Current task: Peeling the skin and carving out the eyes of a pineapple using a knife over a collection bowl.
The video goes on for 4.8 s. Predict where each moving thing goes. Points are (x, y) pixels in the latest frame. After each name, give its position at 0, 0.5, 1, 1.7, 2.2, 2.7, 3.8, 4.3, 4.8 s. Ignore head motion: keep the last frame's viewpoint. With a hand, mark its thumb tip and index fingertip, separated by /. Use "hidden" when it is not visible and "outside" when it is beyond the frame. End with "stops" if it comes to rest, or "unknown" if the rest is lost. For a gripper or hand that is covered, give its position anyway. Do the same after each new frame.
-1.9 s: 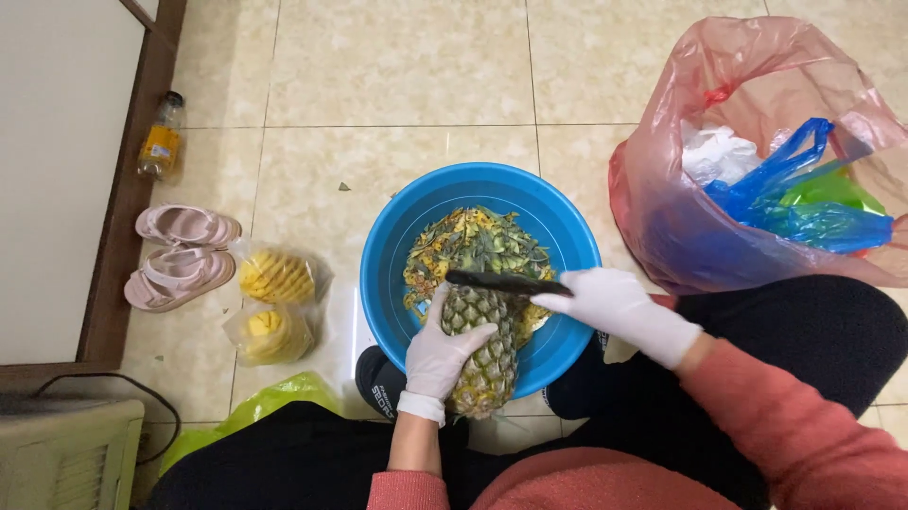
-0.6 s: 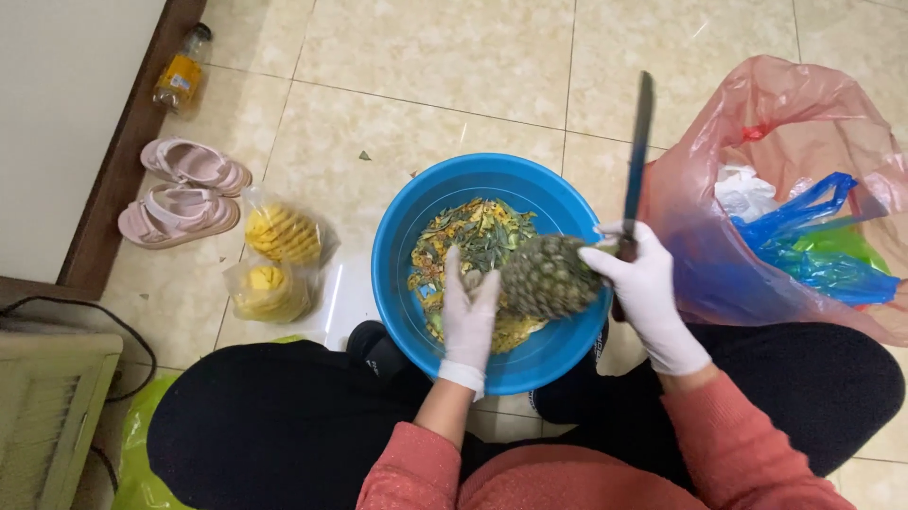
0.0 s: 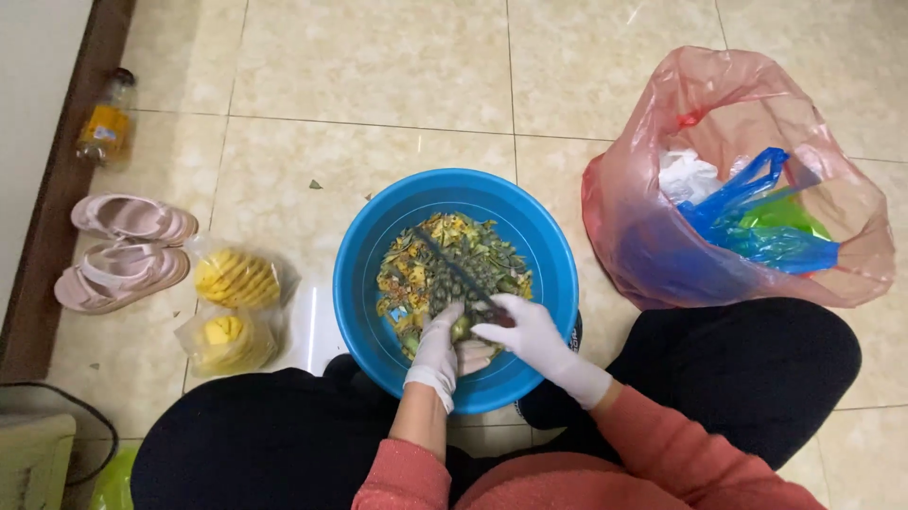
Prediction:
long black knife: (468, 282) (557, 264) (506, 305) (500, 309) (489, 273) (469, 281) (473, 267) (475, 263) (505, 285)
left hand: (464, 300)/(431, 312) (481, 313)/(472, 322) (470, 319)/(413, 285) (462, 311)/(411, 279) (461, 319)/(415, 282) (464, 317)/(416, 281) (459, 323)/(411, 283) (455, 333)/(409, 288) (458, 319)/(418, 322)
right hand: (479, 332)/(491, 303) (555, 302)/(543, 311) (515, 330)/(531, 336) (503, 321)/(530, 322) (504, 282)/(525, 304) (478, 289)/(502, 304) (478, 273)/(502, 294) (477, 269)/(503, 307) (522, 304)/(539, 328)

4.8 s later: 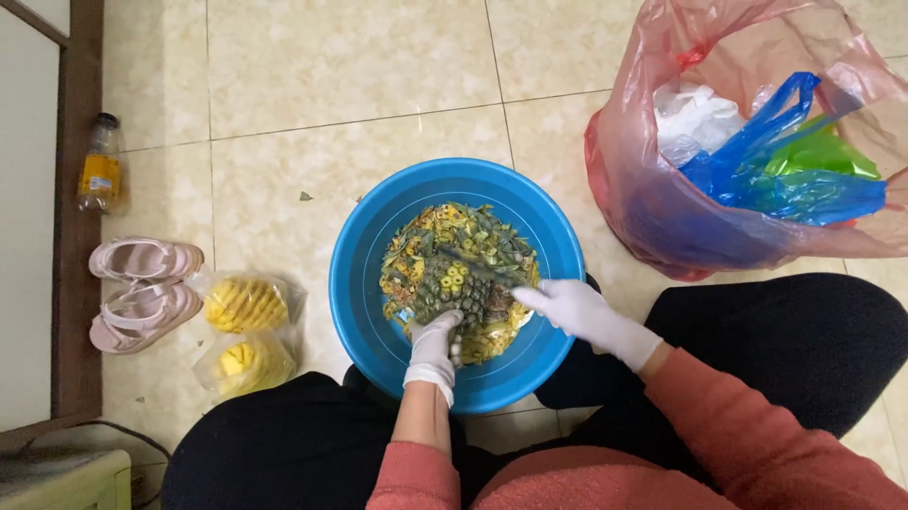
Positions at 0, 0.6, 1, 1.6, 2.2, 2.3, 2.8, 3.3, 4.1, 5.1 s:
long black knife: (499, 275) (484, 294) (495, 299) (494, 297) (486, 289) (473, 270) (474, 256) (484, 247) (474, 246) (479, 268)
left hand: (459, 313)/(422, 317) (459, 312)/(393, 300) (461, 314)/(396, 299) (459, 318)/(394, 299) (456, 321)/(391, 303) (459, 320)/(393, 301) (457, 322)/(402, 301) (456, 325)/(399, 299) (458, 316)/(401, 285) (456, 317)/(397, 289)
right hand: (519, 294)/(542, 315) (487, 307)/(523, 305) (500, 313)/(532, 314) (503, 313)/(534, 322) (494, 301)/(526, 312) (477, 280)/(505, 295) (477, 264)/(506, 293) (487, 261)/(510, 296) (486, 252)/(521, 285) (485, 279)/(515, 292)

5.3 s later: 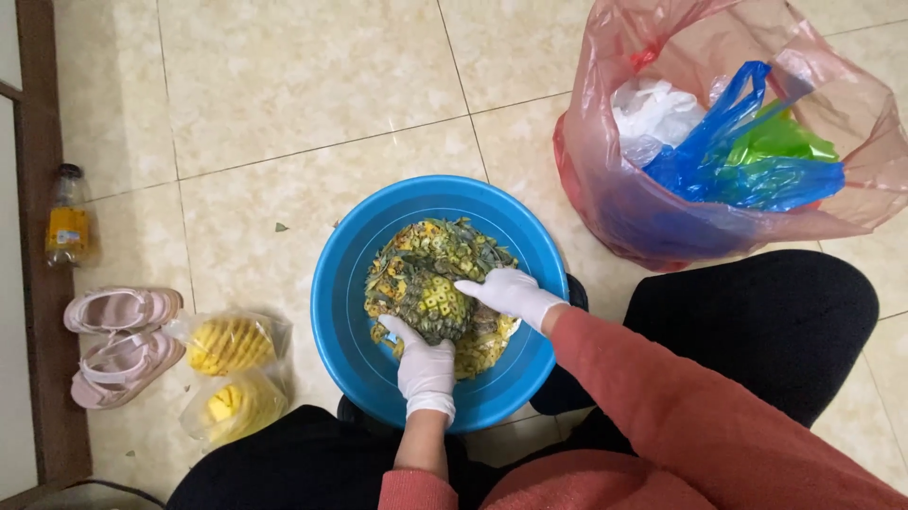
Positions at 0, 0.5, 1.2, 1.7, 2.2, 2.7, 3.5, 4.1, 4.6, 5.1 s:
green pineapple: (436, 305) (436, 308) (428, 298) (429, 292) (427, 295) (429, 304) (426, 297) (397, 307) (422, 297) (427, 302)
long black knife: (451, 272) (459, 272) (475, 311) (460, 297) (458, 284) (458, 279) (459, 266) (478, 278) (470, 289) (477, 317)
left hand: (443, 342)/(383, 319) (442, 360)/(379, 326) (444, 328)/(406, 323) (448, 327)/(392, 324) (448, 331)/(392, 325) (447, 338)/(394, 327) (440, 340)/(392, 327) (411, 337)/(353, 329) (434, 332)/(373, 304) (434, 332)/(378, 307)
right hand: (456, 283)/(492, 297) (470, 280)/(497, 301) (488, 330)/(513, 320) (464, 310)/(497, 305) (465, 299)/(499, 301) (463, 289)/(497, 295) (468, 272)/(498, 295) (488, 281)/(520, 318) (492, 309)/(515, 310) (489, 335)/(519, 319)

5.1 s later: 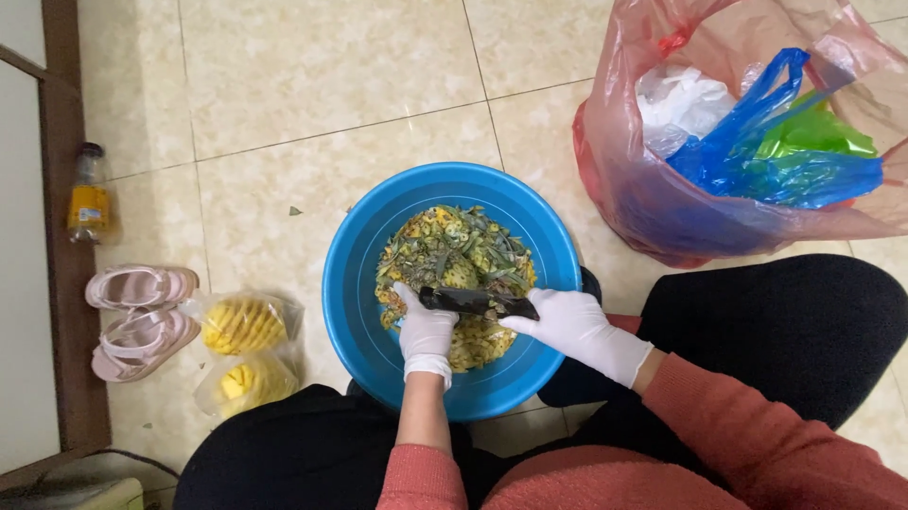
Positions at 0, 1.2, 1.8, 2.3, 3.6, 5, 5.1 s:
long black knife: (494, 303) (468, 280) (474, 267) (477, 255) (475, 256) (501, 268) (492, 286)
right hand: (506, 322)/(536, 308) (475, 292)/(503, 305) (484, 274)/(510, 291) (483, 259)/(509, 300) (482, 267)/(504, 302) (509, 277)/(530, 304) (502, 306)/(528, 305)

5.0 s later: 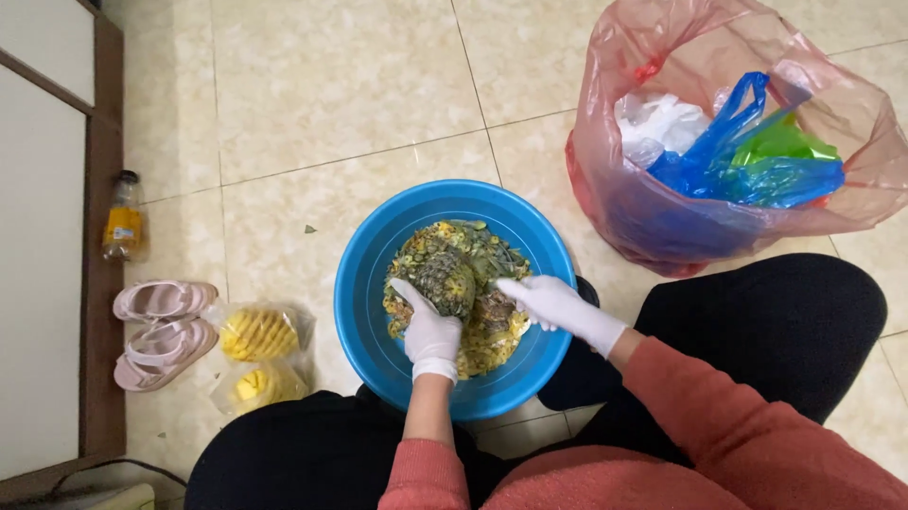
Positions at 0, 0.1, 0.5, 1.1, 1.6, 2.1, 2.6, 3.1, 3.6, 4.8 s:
long black knife: (494, 278) (486, 295) (484, 307) (484, 303) (481, 301) (472, 286) (469, 270) (484, 299) (488, 310) (470, 280)
left hand: (447, 323)/(394, 283) (444, 323)/(393, 292) (440, 313)/(427, 314) (444, 329)/(399, 300) (440, 332)/(396, 301) (437, 337)/(393, 303) (440, 351)/(394, 312) (444, 330)/(398, 311) (452, 330)/(398, 314) (452, 341)/(397, 310)
right hand: (501, 284)/(522, 311) (495, 310)/(521, 313) (489, 319)/(523, 313) (491, 314)/(519, 315) (485, 308)/(514, 317) (479, 296)/(510, 308) (468, 278)/(496, 311) (497, 311)/(521, 316) (497, 324)/(526, 313) (472, 286)/(503, 301)

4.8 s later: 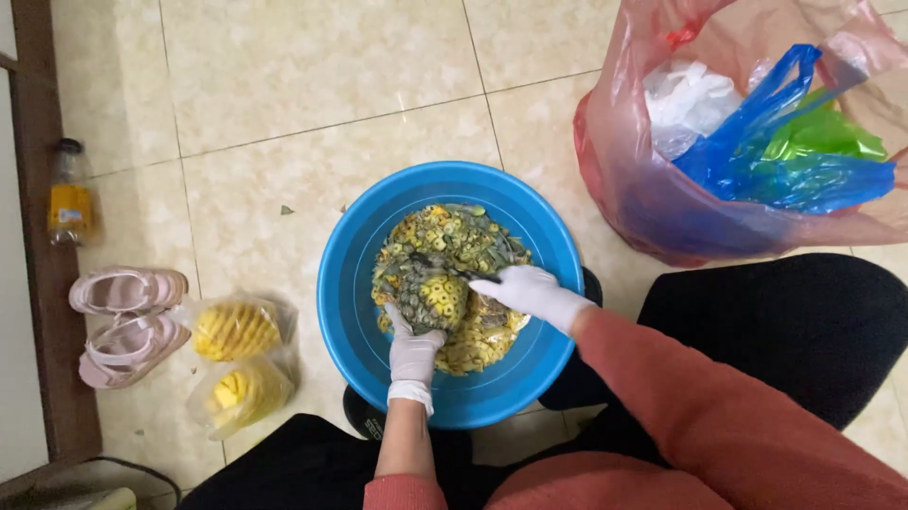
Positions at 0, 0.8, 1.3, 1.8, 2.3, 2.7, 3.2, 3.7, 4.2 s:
long black knife: (468, 275) (489, 271) (472, 304) (479, 306) (471, 285) (469, 267) (487, 311) (456, 274) (484, 275)
right hand: (470, 283)/(502, 297) (482, 261)/(502, 308) (481, 321)/(512, 315) (487, 319)/(516, 315) (478, 297)/(510, 301) (474, 269)/(499, 305) (497, 330)/(525, 311) (457, 290)/(490, 291) (489, 285)/(519, 289)

